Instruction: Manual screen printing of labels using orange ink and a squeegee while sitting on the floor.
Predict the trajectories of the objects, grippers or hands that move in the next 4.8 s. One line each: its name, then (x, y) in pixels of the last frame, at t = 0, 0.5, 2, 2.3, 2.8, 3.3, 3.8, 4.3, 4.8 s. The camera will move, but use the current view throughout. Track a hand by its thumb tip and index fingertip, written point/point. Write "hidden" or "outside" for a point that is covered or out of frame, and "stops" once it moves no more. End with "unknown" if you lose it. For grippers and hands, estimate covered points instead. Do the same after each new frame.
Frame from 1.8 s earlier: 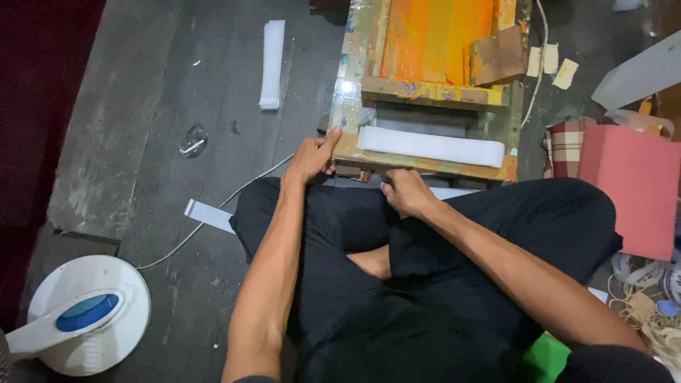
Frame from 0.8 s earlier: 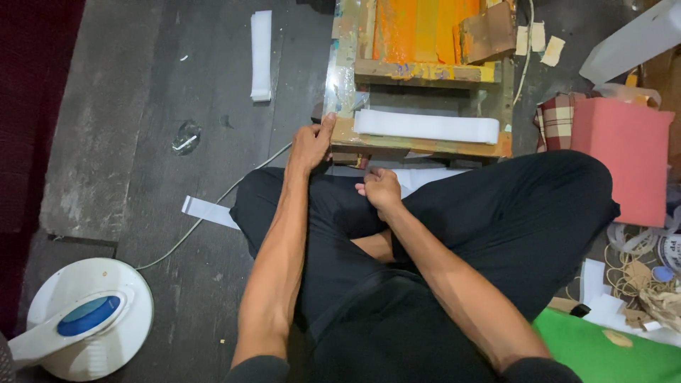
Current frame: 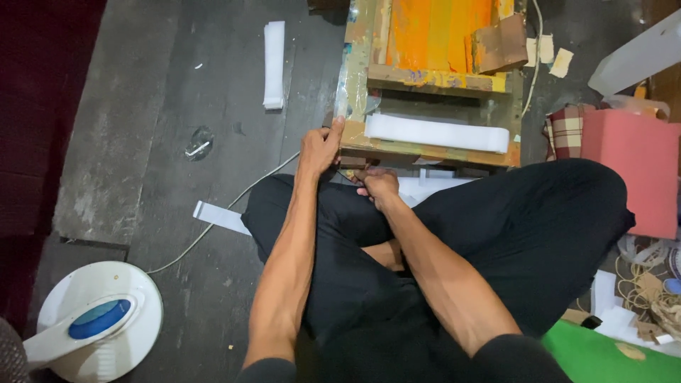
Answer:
small yellow-stained wooden block: (356, 176) (375, 165) (376, 167) (374, 167) (376, 169) (376, 171) stops
left hand: (340, 120)/(338, 149) (335, 112)/(333, 146) (337, 122)/(338, 161) (332, 119)/(332, 154) (336, 118)/(339, 155) (335, 121)/(336, 136) (333, 122)/(337, 137) (331, 118)/(335, 149) (330, 111)/(335, 135)
right hand: (362, 177)/(363, 176) (391, 165)/(392, 160) (380, 168)/(381, 167) (377, 167)/(380, 167) (377, 166)/(381, 165) (377, 169)/(380, 169) (383, 174)/(384, 168) (386, 183)/(382, 179) (374, 177)/(377, 164)

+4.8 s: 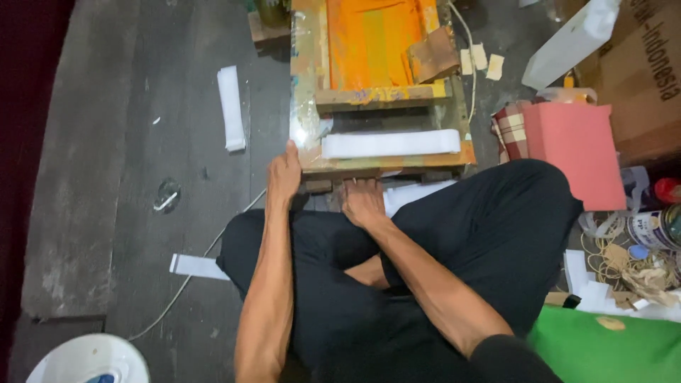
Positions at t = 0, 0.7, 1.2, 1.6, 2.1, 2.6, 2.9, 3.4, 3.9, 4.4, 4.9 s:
left hand: (289, 143)/(301, 164) (285, 141)/(296, 167) (284, 136)/(294, 163) (285, 135)/(298, 161) (285, 139)/(295, 162) (289, 146)/(300, 168) (291, 147)/(301, 169) (293, 148)/(300, 165) (290, 146)/(296, 168) (284, 121)/(274, 136) (291, 127)/(296, 155)
right hand: (346, 197)/(347, 184) (360, 169)/(360, 185) (336, 191)/(356, 193) (343, 205)/(348, 198) (340, 196)/(350, 181) (333, 189)/(334, 185) (337, 191)/(338, 188) (346, 195)/(345, 187) (360, 197)/(361, 183) (447, 146)/(435, 134) (451, 119)/(448, 137)

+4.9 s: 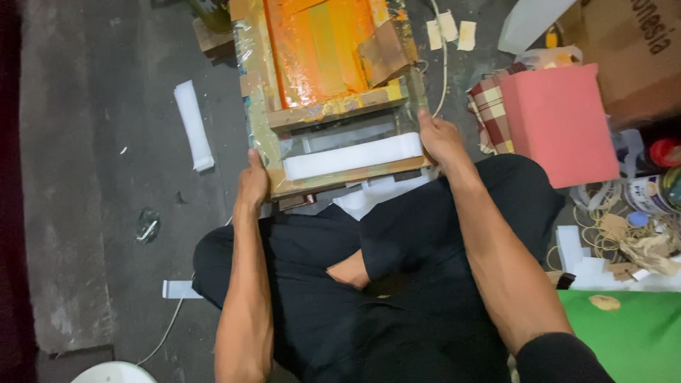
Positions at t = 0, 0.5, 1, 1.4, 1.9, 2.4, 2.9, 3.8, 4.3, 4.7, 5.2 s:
paint-stained glass-topped printing base: (332, 94) (332, 94) (331, 95) (331, 97) (332, 96) (330, 95) (328, 95) (347, 80) (353, 69) (345, 79) (350, 81)
small red-stained wooden block: hidden hidden hidden hidden hidden hidden hidden (415, 128) (410, 140) (431, 126) (438, 146)
left hand: (251, 152)/(266, 175) (251, 153)/(271, 177) (247, 151)/(266, 176) (251, 153)/(265, 177) (250, 155)/(266, 175) (251, 157)/(261, 168) (249, 159)/(264, 170) (419, 102)/(423, 110) (435, 103)/(443, 105) (438, 109)/(442, 112) (439, 133)/(439, 130)
right hand: (420, 112)/(424, 128) (415, 115)/(424, 126) (434, 99)/(437, 118) (429, 103)/(435, 121) (430, 105)/(437, 123) (429, 105)/(432, 126) (430, 105)/(432, 128) (424, 132)/(417, 126) (407, 137)/(406, 134) (428, 130)/(427, 124) (451, 134)/(441, 130)

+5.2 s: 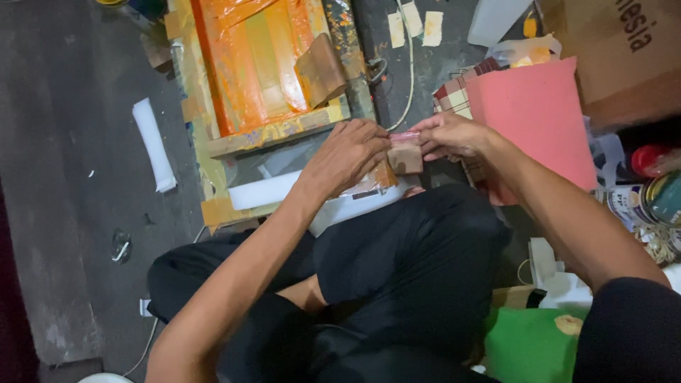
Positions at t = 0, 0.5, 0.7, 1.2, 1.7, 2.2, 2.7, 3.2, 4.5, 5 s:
left hand: (385, 154)/(387, 149) (384, 181)/(380, 161) (378, 194)/(395, 160) (377, 190)/(379, 175) (379, 189)/(384, 173) (378, 191)/(381, 179) (381, 203)/(390, 172) (325, 216)/(320, 183) (200, 187)/(199, 181) (249, 180)/(213, 144)
right hand: (417, 142)/(410, 135) (409, 149)/(404, 137) (410, 151)/(405, 138) (411, 151)/(406, 138) (403, 151)/(386, 144) (401, 182)/(377, 153) (401, 172)/(385, 153) (397, 153)/(397, 150) (384, 142)/(400, 134) (338, 158)/(341, 128)

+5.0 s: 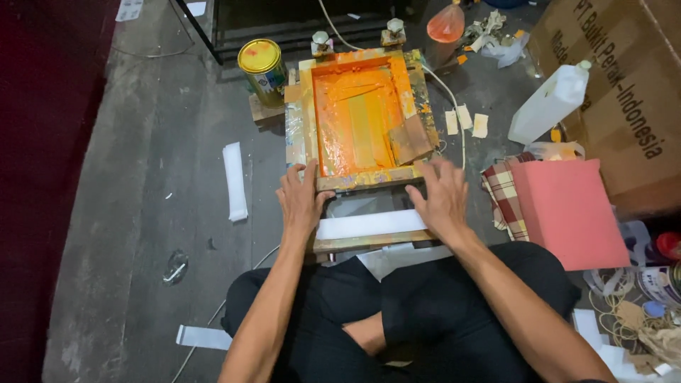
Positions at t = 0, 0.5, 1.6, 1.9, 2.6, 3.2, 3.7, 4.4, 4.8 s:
wooden screen frame with orange ink: (359, 119) (359, 112) (360, 76) (356, 79) (363, 114) (356, 119) stops
translucent white label strip: hidden hidden (367, 147) (363, 148) (358, 195) (248, 140) (235, 170) (225, 178) (239, 179)
left hand: (334, 195)/(316, 161) (326, 166)/(301, 141) (370, 175)/(367, 173) (365, 180)/(364, 177) (338, 187)/(346, 177) (247, 166)/(248, 161) (225, 205)/(221, 197) (238, 205)/(233, 199) (239, 205)/(233, 198)
right hand: (409, 189)/(417, 165) (393, 160)/(397, 147) (401, 101)/(401, 83) (400, 106)/(400, 88) (398, 180)/(399, 166) (302, 138)/(293, 159) (250, 179)/(252, 177) (251, 199)/(254, 188) (256, 199)/(256, 196)

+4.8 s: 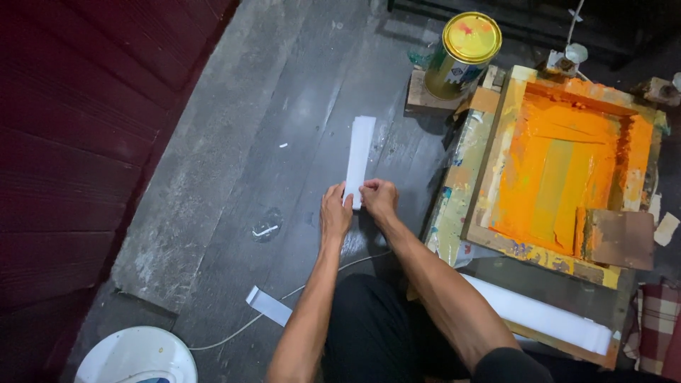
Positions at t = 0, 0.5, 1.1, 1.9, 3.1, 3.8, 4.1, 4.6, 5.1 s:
wooden screen frame with orange ink: (564, 177) (564, 177) (564, 177) (564, 177) (564, 177) (564, 177) (564, 177) (555, 180) (629, 160)
translucent white label strip: hidden hidden hidden hidden (531, 320) (558, 333) (561, 337) (562, 360) (560, 259)
small stack of white label strips: (359, 163) (358, 165) (369, 184) stops
left hand: (351, 196)/(345, 183) (352, 201)/(346, 188) (478, 282)/(486, 270) (489, 319)/(496, 287) (519, 307)/(518, 305) (524, 277)/(526, 274) (537, 269)/(534, 270) (505, 267)/(511, 250) (621, 231)/(614, 197)
right hand: (363, 190)/(363, 186) (363, 197)/(365, 187) (500, 278)/(503, 262) (534, 340)/(545, 310) (537, 342)/(551, 312) (596, 370)/(590, 344) (592, 379)/(591, 360) outside/(597, 374) (563, 293)/(559, 271)

